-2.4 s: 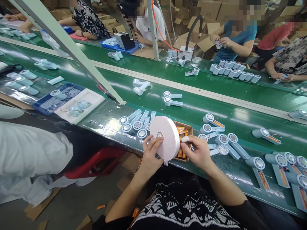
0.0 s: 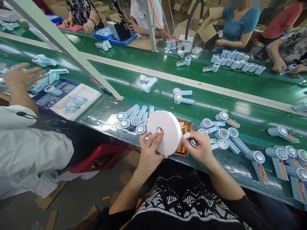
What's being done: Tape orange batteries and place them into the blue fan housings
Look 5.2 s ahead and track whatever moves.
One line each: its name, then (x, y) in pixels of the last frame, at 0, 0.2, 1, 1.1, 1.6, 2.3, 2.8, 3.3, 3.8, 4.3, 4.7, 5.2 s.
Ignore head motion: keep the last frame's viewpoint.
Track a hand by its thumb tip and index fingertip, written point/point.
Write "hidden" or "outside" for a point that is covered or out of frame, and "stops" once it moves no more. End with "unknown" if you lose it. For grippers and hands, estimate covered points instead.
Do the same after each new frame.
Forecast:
white tape roll: (164, 133) (164, 133) (167, 132) (169, 132) (178, 140) (161, 126) (167, 129) (160, 128) stops
left hand: (157, 147)/(163, 137) (157, 147)/(163, 136) (173, 153)/(165, 133) (174, 153)/(167, 133) (176, 163)/(177, 139) (167, 145)/(161, 129) (169, 148)/(166, 131) (167, 147)/(160, 128) (166, 146)/(162, 131) (166, 146)/(162, 133) (166, 147)/(162, 133) (163, 145)/(164, 135)
right hand: (183, 139)/(184, 143) (183, 139)/(183, 143) (178, 155)/(181, 153) (173, 161)/(180, 161) (182, 166)/(186, 171) (177, 164)/(182, 162) (181, 148)/(179, 154) (173, 177)/(181, 177) (181, 143)/(180, 146) (180, 142)/(183, 149) (180, 144)/(183, 150) (181, 148)/(184, 151)

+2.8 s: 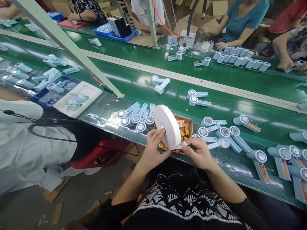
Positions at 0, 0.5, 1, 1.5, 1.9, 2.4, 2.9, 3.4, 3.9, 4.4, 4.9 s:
white tape roll: (167, 127) (161, 126) (162, 126) (161, 127) (162, 127) (163, 127) (162, 127) (165, 129) (167, 130) stops
white tape scrap: hidden hidden hidden hidden hidden hidden (189, 142) (209, 145) (194, 145) (195, 144) (189, 143)
left hand: (169, 146)/(167, 129) (167, 145)/(160, 126) (166, 144)/(162, 129) (166, 144)/(162, 131) (166, 145)/(163, 131) (163, 143)/(164, 133) (157, 141)/(163, 132) (159, 142)/(164, 134) (165, 145)/(167, 135) stops
right hand: (181, 146)/(179, 153) (173, 174)/(181, 175) (181, 141)/(180, 144) (180, 141)/(183, 147) (180, 142)/(183, 148) (181, 146)/(184, 149) (193, 146)/(195, 148) (219, 150)/(218, 152) (198, 146)/(195, 151) (198, 146)/(194, 151) (186, 146)/(185, 148)

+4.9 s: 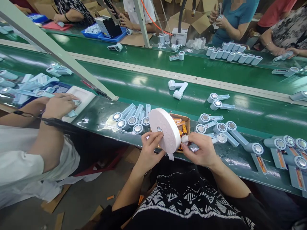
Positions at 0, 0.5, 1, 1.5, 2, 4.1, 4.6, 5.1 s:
white tape roll: (165, 130) (164, 130) (163, 129) (155, 128) (157, 124) (159, 120) (160, 118) (154, 122)
white tape scrap: (186, 141) (185, 141) (188, 143) (244, 161) (237, 200) hidden hidden hidden
light blue fan housing: (216, 97) (216, 97) (216, 97) (216, 97) (216, 97) (254, 101) (269, 135) (245, 140)
light blue fan housing: (220, 105) (220, 105) (220, 105) (220, 105) (220, 105) (258, 109) (268, 153) (231, 151)
left hand: (163, 145)/(164, 136) (160, 143)/(163, 136) (153, 140)/(162, 134) (150, 139)/(156, 134) (161, 140)/(162, 135) (163, 136)/(164, 125) (163, 132)/(162, 123) (162, 136)/(157, 124)
right hand: (183, 144)/(182, 146) (184, 143)/(185, 149) (189, 148)/(191, 150) (261, 168)/(255, 175) (238, 187)/(235, 186) (245, 115)/(239, 104) (251, 159)/(245, 151) (225, 159)/(228, 158)

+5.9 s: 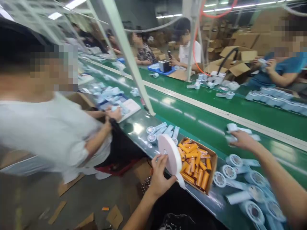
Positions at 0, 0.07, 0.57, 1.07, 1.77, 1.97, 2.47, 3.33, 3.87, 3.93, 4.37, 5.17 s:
white tape roll: (169, 154) (167, 153) (176, 153) (174, 155) (173, 153) (175, 151) (176, 156) (192, 172) (194, 173) (195, 172) (198, 170) (208, 154)
light blue fan housing: (232, 138) (225, 139) (213, 147) stops
orange battery: hidden hidden hidden hidden hidden hidden hidden (209, 156) (212, 160) (213, 158) (229, 166) outside
left hand: (172, 173)/(168, 156) (171, 171)/(167, 156) (176, 171)/(174, 156) (175, 172)/(172, 157) (181, 177)/(174, 153) (183, 175)/(176, 154) (173, 172)/(176, 159) (178, 175)/(189, 173) (177, 173)/(189, 175) (178, 172)/(190, 174) (183, 170)/(195, 172) (216, 152)/(218, 148)
right hand: (230, 134)/(229, 133) (225, 140)/(223, 135) (209, 146)/(210, 147) (182, 196)/(189, 202) unknown

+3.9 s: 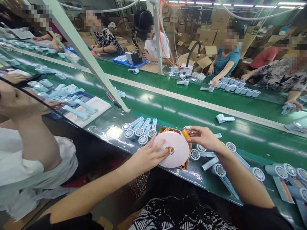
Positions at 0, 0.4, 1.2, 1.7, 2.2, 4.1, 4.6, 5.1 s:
white tape roll: (171, 149) (174, 147) (182, 134) (182, 134) (182, 134) (182, 134) (182, 134) (176, 138)
light blue fan housing: (224, 118) (224, 118) (224, 118) (234, 128) (232, 137) (245, 138) (247, 136) (248, 134)
orange battery: (186, 135) (200, 139) (271, 195) (272, 196) (255, 136) hidden hidden hidden
left hand: (159, 156)/(170, 154) (163, 153)/(174, 152) (190, 132)/(191, 129) (232, 130)/(232, 127) (226, 137)/(227, 136) (248, 137)/(244, 134) (253, 137)/(253, 138) (160, 146)/(171, 138)
right hand: (186, 141)/(184, 132) (192, 140)/(196, 136) (267, 193)/(270, 186) (272, 196)/(273, 192) (247, 137)/(244, 136) unknown

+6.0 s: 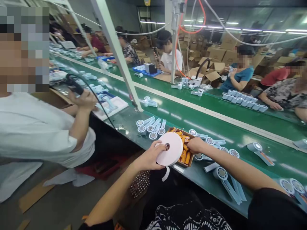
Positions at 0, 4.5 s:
white tape roll: (169, 149) (167, 142)
left hand: (162, 167)/(166, 152) (194, 134)/(192, 130)
right hand: (191, 151)/(190, 151) (204, 132)/(204, 127)

